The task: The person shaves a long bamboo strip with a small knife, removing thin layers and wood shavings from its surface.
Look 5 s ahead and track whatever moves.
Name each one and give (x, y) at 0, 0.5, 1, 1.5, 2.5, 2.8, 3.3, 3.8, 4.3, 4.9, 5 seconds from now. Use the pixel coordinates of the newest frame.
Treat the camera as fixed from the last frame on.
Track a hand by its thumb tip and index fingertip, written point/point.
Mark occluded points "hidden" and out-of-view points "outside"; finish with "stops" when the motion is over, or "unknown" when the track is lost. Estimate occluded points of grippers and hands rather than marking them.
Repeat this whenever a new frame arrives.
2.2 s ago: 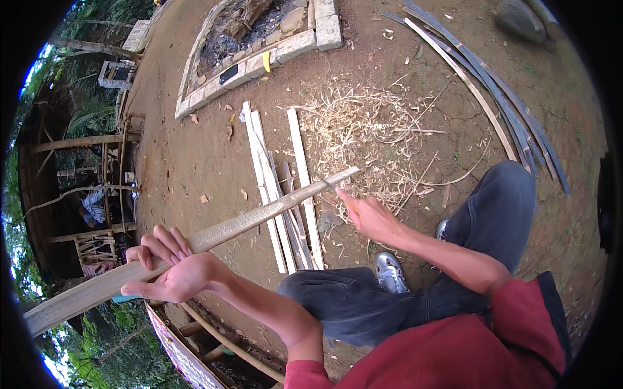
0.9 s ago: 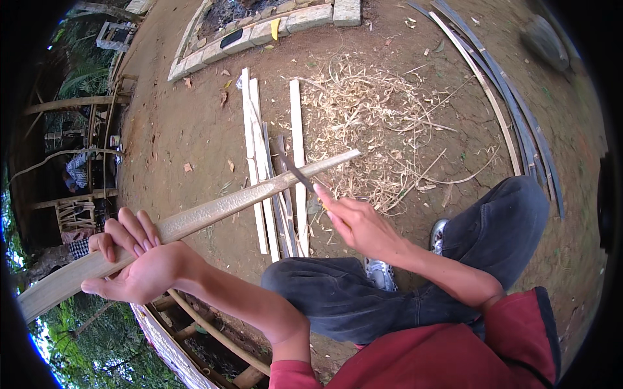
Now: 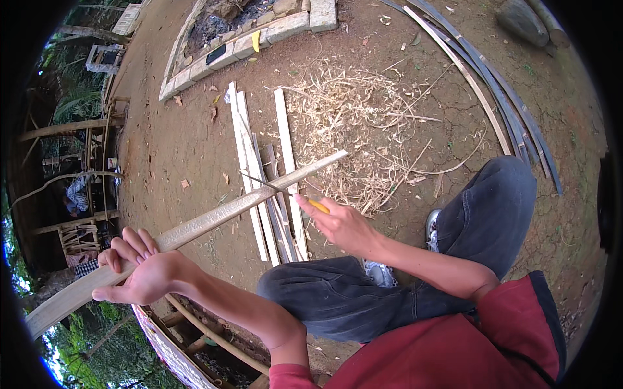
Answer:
small knife with yellow handle: (288, 193) (308, 180) (315, 176) (320, 175) (296, 181) (308, 176) (333, 170) (336, 173) (313, 175) (337, 169) (336, 167)
right hand: (321, 213)/(302, 189) (328, 205)/(313, 180) (329, 199)/(311, 174) (331, 198)/(309, 178) (328, 198)/(316, 177) (334, 199)/(321, 176) (341, 197)/(327, 174) (342, 199)/(329, 180) (336, 189)/(322, 172) (341, 184)/(328, 165) (337, 184)/(324, 164)

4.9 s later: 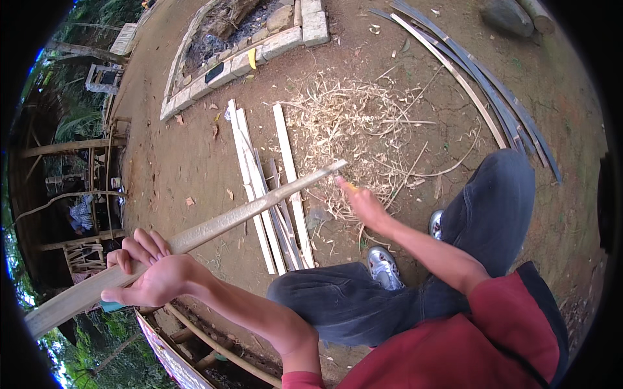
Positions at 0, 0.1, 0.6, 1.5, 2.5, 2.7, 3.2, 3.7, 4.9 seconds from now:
long bamboo strip: (206, 230) (208, 230) (208, 230) (206, 226) (204, 221) (207, 221) (202, 222) (204, 219) (201, 212)
small knife with yellow handle: (338, 178) (337, 175) (342, 177) (321, 181) (322, 169) (351, 172) (331, 170) (350, 171) (324, 182)
left hand: (97, 296)/(128, 262) (99, 294)/(128, 261) (96, 292)/(127, 259) (93, 291)/(128, 254) (90, 283)/(124, 244) (90, 285)/(122, 245) (91, 283)/(123, 243) (90, 283)/(121, 240) (97, 274)/(123, 233)
right hand: (342, 192)/(329, 174) (338, 192)/(324, 174) (343, 200)/(333, 182) (343, 193)/(328, 177) (345, 190)/(335, 172) (356, 189)/(344, 169) (358, 187)/(343, 171) (357, 190)/(348, 172) (334, 202)/(328, 180)

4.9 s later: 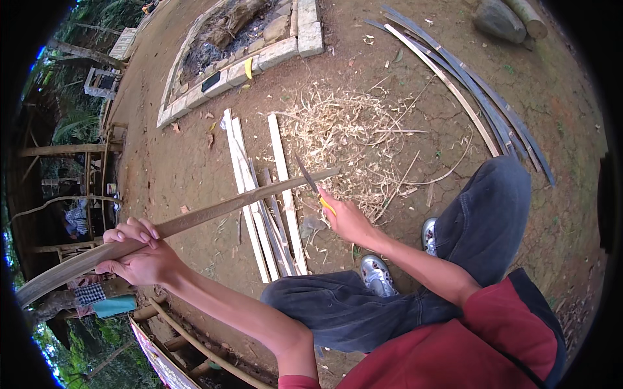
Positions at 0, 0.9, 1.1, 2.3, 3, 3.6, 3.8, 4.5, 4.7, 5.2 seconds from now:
long bamboo strip: (196, 218) (194, 223) (195, 230) (205, 233) stops
small knife with yellow handle: (317, 191) (275, 212) (275, 219) (275, 212) (273, 210) (305, 194) (293, 201) (279, 209) (277, 216) (279, 208)
left hand: (93, 275)/(119, 236) (94, 287)/(120, 241) (98, 293)/(122, 249) (98, 309)/(125, 260) (95, 308)/(126, 257) (95, 309)/(127, 261) (95, 307)/(126, 262) (99, 313)/(129, 263) (97, 315)/(127, 263) (94, 310)/(126, 262)
right hand: (326, 211)/(321, 190) (306, 237)/(287, 212) (303, 247)/(281, 221) (308, 248)/(285, 218) (302, 243)/(285, 212) (317, 227)/(304, 198) (312, 228)/(300, 199) (304, 240)/(286, 212) (304, 246)/(286, 218) (304, 241)/(287, 213)

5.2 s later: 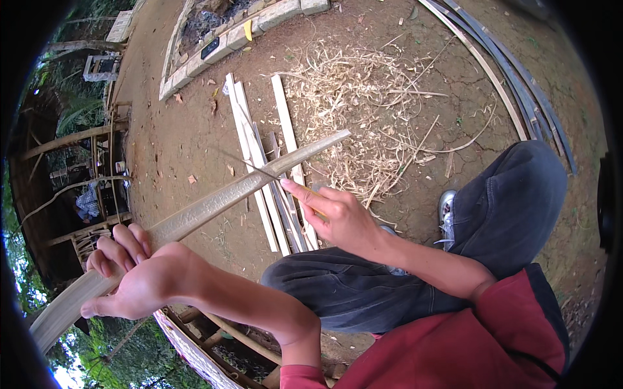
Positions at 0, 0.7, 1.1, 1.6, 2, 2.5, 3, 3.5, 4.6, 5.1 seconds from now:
small knife with yellow handle: (278, 179) (282, 177) (322, 154) (307, 156) (314, 154) (331, 150) (320, 155) (344, 146) (338, 143) (331, 147)
left hand: (83, 316)/(106, 262) (81, 319)/(104, 263) (83, 316)/(105, 262) (79, 309)/(104, 255) (78, 310)/(105, 258) (81, 311)/(105, 256) (89, 312)/(108, 257) (94, 309)/(112, 260) (91, 314)/(112, 259) (88, 315)/(110, 257)
right hand: (307, 215)/(287, 186) (312, 207)/(291, 173) (328, 181)/(316, 156) (327, 180)/(316, 159) (333, 177)/(323, 156) (340, 174)/(333, 153) (333, 178)/(325, 157) (346, 168)/(339, 151) (346, 165)/(337, 146) (350, 164)/(340, 148)

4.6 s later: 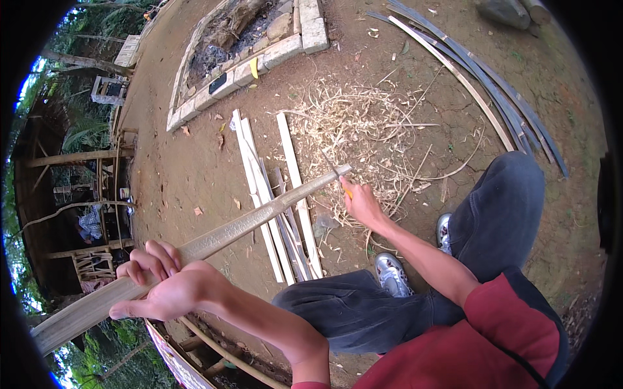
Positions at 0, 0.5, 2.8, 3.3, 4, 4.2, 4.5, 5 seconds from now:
small knife with yellow handle: (340, 177) (334, 181) (318, 190) (338, 182) (330, 185) (311, 195) (327, 187) (307, 196)
right hand: (348, 197)/(340, 179) (351, 196)/(342, 181) (340, 204)/(328, 187) (350, 202)/(341, 183) (339, 199)/(331, 181) (333, 216)/(322, 197) (341, 207)/(333, 188) (327, 218)/(315, 196)

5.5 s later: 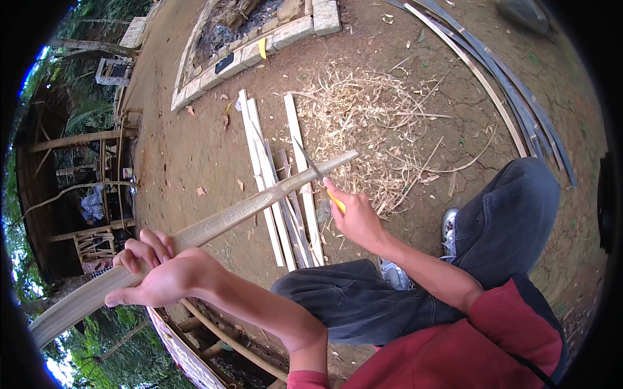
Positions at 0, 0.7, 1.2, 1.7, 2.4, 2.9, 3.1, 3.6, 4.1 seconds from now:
small knife with yellow handle: (323, 180) (334, 177) (313, 183) (350, 171) (348, 164) (357, 165) (348, 164) (368, 174) (346, 169)
right hand: (334, 206)/(324, 182) (341, 204)/(331, 181) (337, 199)/(327, 180) (353, 191)/(349, 173) (358, 183)/(354, 165) (360, 182)/(356, 164) (360, 180)/(355, 162) (364, 189)/(362, 169) (351, 188)/(350, 166)

